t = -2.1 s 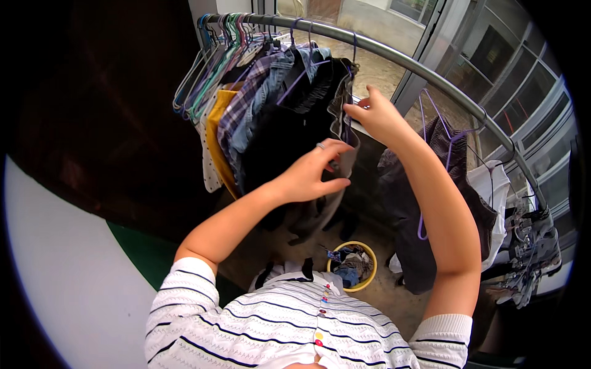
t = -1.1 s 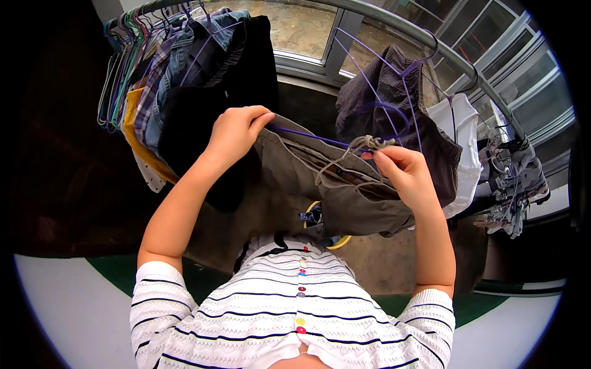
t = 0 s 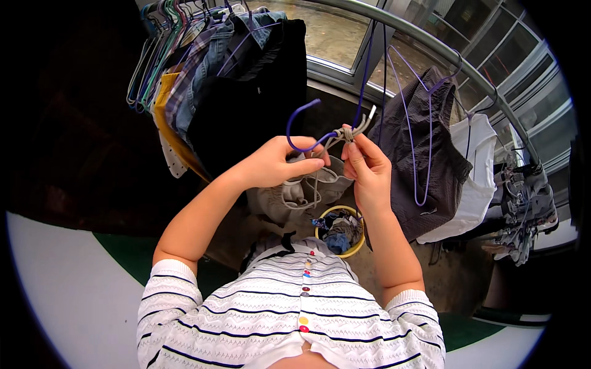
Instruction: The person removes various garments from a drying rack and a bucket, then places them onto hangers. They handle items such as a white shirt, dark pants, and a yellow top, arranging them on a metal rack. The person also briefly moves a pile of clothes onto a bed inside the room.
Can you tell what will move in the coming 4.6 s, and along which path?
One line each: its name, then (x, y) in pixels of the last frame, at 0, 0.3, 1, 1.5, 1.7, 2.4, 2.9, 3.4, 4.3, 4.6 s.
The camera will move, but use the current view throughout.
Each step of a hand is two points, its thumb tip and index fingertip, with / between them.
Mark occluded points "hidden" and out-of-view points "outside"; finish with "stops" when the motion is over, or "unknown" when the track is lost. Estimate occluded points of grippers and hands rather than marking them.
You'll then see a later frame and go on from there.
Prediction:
grey drawstring shorts: (297, 194) (287, 193) (289, 210) (257, 198) (253, 203) (266, 211) (273, 216) (274, 209) (280, 201) (276, 203)
dark purple wire hanger: (362, 111) (358, 118) (353, 125) (330, 133) (317, 140) (322, 164) (324, 167) (312, 197) (322, 186) (316, 184)
left hand: (321, 166)/(321, 167) (304, 157)/(303, 165) (300, 181)/(301, 185) (286, 182)/(282, 185) (287, 196)/(289, 195) (286, 193)/(295, 184) (281, 201)/(293, 191) (280, 184)/(290, 183) (293, 180)/(302, 174) (299, 182)/(304, 170)
right hand: (351, 147)/(345, 129) (348, 154)/(342, 138) (348, 153)/(347, 138) (336, 168)/(327, 155) (334, 168)/(324, 155) (335, 184)/(323, 171) (335, 191)/(325, 179) (316, 202)/(310, 190) (317, 182)/(317, 180) (315, 181)/(315, 180)

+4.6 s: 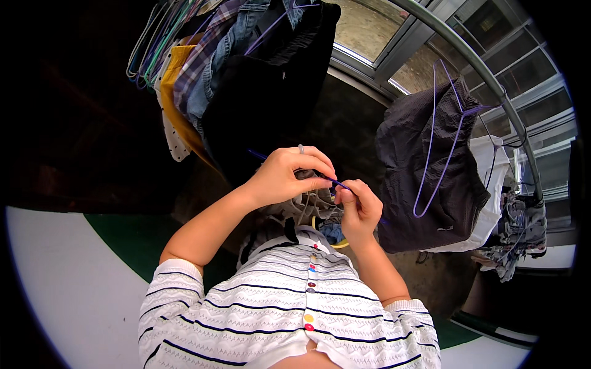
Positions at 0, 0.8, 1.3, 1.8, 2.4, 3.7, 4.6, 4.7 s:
grey drawstring shorts: (297, 207) (291, 211) (269, 203) (202, 163) (216, 156) (249, 202) (216, 213) (215, 212)
dark purple wire hanger: (334, 184) (336, 181) (388, 137) (432, 110) (439, 120) (396, 118) (409, 106) (410, 107)
black shorts: (268, 97) (268, 97) (268, 97) (268, 97) (277, 68) (276, 168) (220, 191) (219, 191)
light purple wire hanger: (275, 23) (275, 23) (275, 23) (275, 23) (275, 23) (434, 115) (402, 120) (402, 122)
left hand: (324, 187)/(331, 175) (316, 185)/(319, 179) (274, 182)/(278, 175) (219, 89)/(219, 62) (247, 89)/(242, 73) (293, 164)/(283, 155) (232, 168)/(213, 170) (229, 167)/(210, 169)
right hand: (341, 187)/(340, 186) (329, 206)/(336, 202) (441, 123)/(430, 118) (492, 58)/(496, 69) (474, 44)/(484, 52) (489, 95)/(481, 106) (428, 128)/(432, 131) (429, 126)/(436, 129)

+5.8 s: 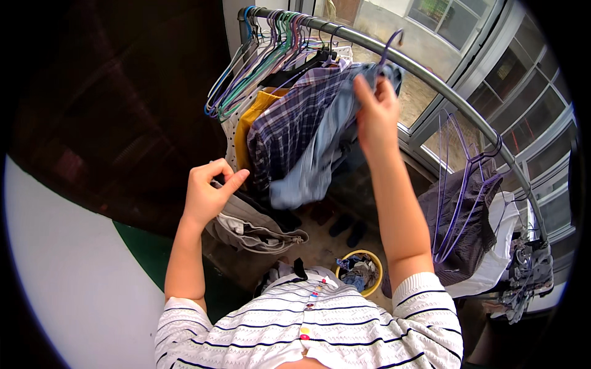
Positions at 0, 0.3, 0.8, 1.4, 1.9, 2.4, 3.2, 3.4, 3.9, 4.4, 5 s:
grey drawstring shorts: (249, 231) (268, 262) (287, 288) (274, 293) (275, 290) (257, 274) (253, 283) (253, 281) (269, 275) (267, 287) (249, 283)
blue denim shorts: (328, 143) (327, 185) (299, 208) (294, 212) (291, 216) (296, 229) (302, 246) (285, 237) (289, 231) (287, 239) (277, 243)
purple hanger with orange tip: (377, 74) (336, 135) (323, 159) (314, 176) (336, 162) (345, 176) (365, 188) (367, 195) (330, 226) (378, 175) (394, 148)
left hand: (245, 174)/(231, 182) (302, 202)/(295, 184) (288, 205)/(280, 200) (272, 227)/(270, 220) (270, 219)/(270, 212) (282, 225)/(277, 221) (297, 252)/(287, 237) (270, 226)/(265, 216) (279, 208)/(274, 202) (269, 228)/(268, 215) (262, 233)/(266, 218)
right hand: (355, 82)/(360, 81) (310, 144)/(323, 142) (340, 169)/(345, 154) (356, 171)/(357, 158) (400, 173)/(352, 163) (384, 161)/(367, 143) (403, 142)/(380, 130) (401, 140)/(383, 130) (338, 190)/(305, 217) (416, 126)/(414, 108) (430, 148)/(418, 128)

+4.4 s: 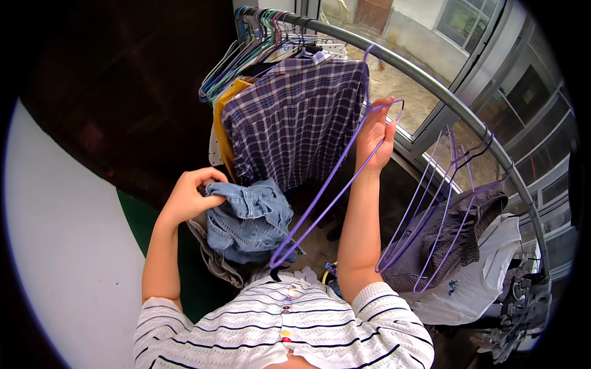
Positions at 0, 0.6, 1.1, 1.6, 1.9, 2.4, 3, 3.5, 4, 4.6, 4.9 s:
grey drawstring shorts: (211, 254) (194, 245) (167, 190) (166, 179) (166, 182) (178, 179) (157, 184) (162, 198) (161, 192) (160, 192) (148, 190)
blue denim shorts: (249, 220) (235, 218) (211, 183) (207, 181) (210, 184) (220, 185) (195, 180) (203, 194) (201, 195) (198, 189) (179, 192)
purple hanger with orange tip: (346, 166) (376, 145) (285, 78) stops
purple plaid shirt: (295, 120) (295, 120) (295, 120) (327, 138) (330, 137) (314, 129) (289, 132) (293, 149) (283, 156) (286, 185) (235, 191)
thin purple hanger with dark hook: (305, 51) (305, 51) (305, 51) (338, 67) (333, 61) (254, 69) stops
left hand: (223, 198)/(224, 187) (217, 203)/(223, 190) (206, 185)/(219, 175) (211, 173)/(221, 164) (214, 172)/(224, 163) (234, 166)/(270, 120) (206, 157)/(212, 141) (216, 179)/(221, 161) (202, 189)/(205, 170) (211, 169)/(215, 156) (185, 187)/(185, 168)
right hand: (397, 121)/(392, 100) (417, 148)/(404, 126) (242, 91)/(248, 88) (319, 113)/(320, 97) (314, 133)/(322, 121) (278, 120)/(276, 102) (260, 143)/(258, 130) (293, 118)/(311, 106) (309, 75)/(325, 60) (330, 176)/(326, 174) (238, 155)/(235, 144)

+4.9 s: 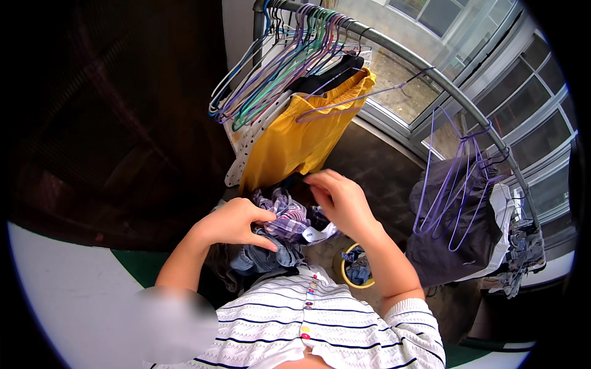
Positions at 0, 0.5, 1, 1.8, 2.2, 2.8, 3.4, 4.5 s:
grey drawstring shorts: (222, 268) (202, 265) (208, 262) (208, 258) (204, 266) (184, 254) (185, 248) (191, 250)
blue denim shorts: (268, 256) (238, 250) (241, 241) (247, 238) (241, 254) (219, 243) (212, 233) (218, 234)
purple plaid shirt: (288, 220) (265, 223) (262, 213) (266, 204) (233, 193) (220, 186) (222, 179) (213, 175)
yellow shorts: (300, 134) (294, 135) (346, 150) (305, 215) (259, 219) (249, 209) (246, 205) (234, 195)
white polka-dot top with black trim: (249, 143) (249, 143) (249, 143) (249, 143) (249, 143) (286, 134) (318, 140) (354, 172)
blue wire hanger: hidden hidden hidden hidden hidden (308, 61) (334, 81) (304, 117)
left hand: (275, 248)/(259, 225) (240, 243)/(221, 222) (242, 226)/(222, 209) (261, 222)/(250, 197) (267, 241)/(253, 209) (238, 212)/(234, 205) (228, 204)/(225, 197) (216, 192)/(212, 189)
right hand: (321, 195)/(314, 184) (275, 121)/(315, 98) (342, 190)/(350, 188) (312, 213)/(313, 194) (254, 226)/(250, 205) (309, 82)/(331, 62) (327, 157)/(365, 106) (366, 219)/(369, 215)

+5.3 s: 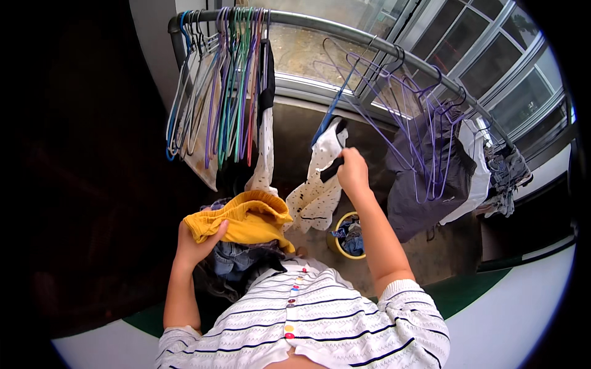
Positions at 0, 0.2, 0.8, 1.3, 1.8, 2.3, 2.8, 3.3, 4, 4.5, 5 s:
grey drawstring shorts: (216, 281) (213, 284) hidden hidden (208, 301) (213, 306) (215, 307) (225, 315) (173, 279) (164, 278) (153, 272)
blue denim shorts: (235, 260) (229, 262) hidden hidden (225, 284) (224, 284) (228, 281) (231, 285) (167, 245) (155, 249) (135, 257)
purple plaid shirt: (220, 205) (217, 207) (220, 221) (220, 226) (194, 230) (188, 235) (188, 235) (184, 232) (179, 227) (163, 227) (125, 246)
yellow shorts: (245, 220) (246, 222) (255, 254) (251, 258) (229, 254) (223, 253) (225, 248) (221, 251) (155, 212) (121, 252) (104, 270)
white polka-dot top with black trim: (321, 180) (309, 203) (272, 223) (265, 215) (251, 231) (252, 241) (253, 228) (237, 222) (174, 197) (133, 204) (112, 232)
white polka-dot garment with black band: (264, 134) (264, 134) (264, 134) (264, 134) (249, 150) (267, 160) (275, 152) (196, 214) (148, 186) (122, 210) hidden
brown mesh door curtain: (92, 180) (92, 180) (92, 180) (92, 180) (92, 180) (92, 180) (92, 180) (92, 180) (92, 180) (58, 296) outside
dark green door: hidden hidden hidden hidden hidden hidden hidden hidden hidden (66, 168) (80, 156)
left hand: (226, 224)/(220, 220) (234, 230)/(228, 225) (257, 256)/(243, 228) (255, 265)/(243, 243) (232, 258)/(216, 248) (219, 254)/(210, 247) (224, 252)/(211, 244) (224, 255)/(203, 248) (165, 219)/(151, 220) (114, 251)/(109, 254) (95, 291)/(97, 296)
right hand: (346, 167)/(340, 160) (321, 195)/(320, 192) (258, 254)/(256, 232) (257, 247)/(251, 231) (251, 108)/(267, 99) (299, 202)/(300, 202) (274, 173)/(276, 165) (236, 263)/(207, 230) (136, 192)/(112, 166) (86, 253)/(74, 249) (98, 224)/(80, 213)

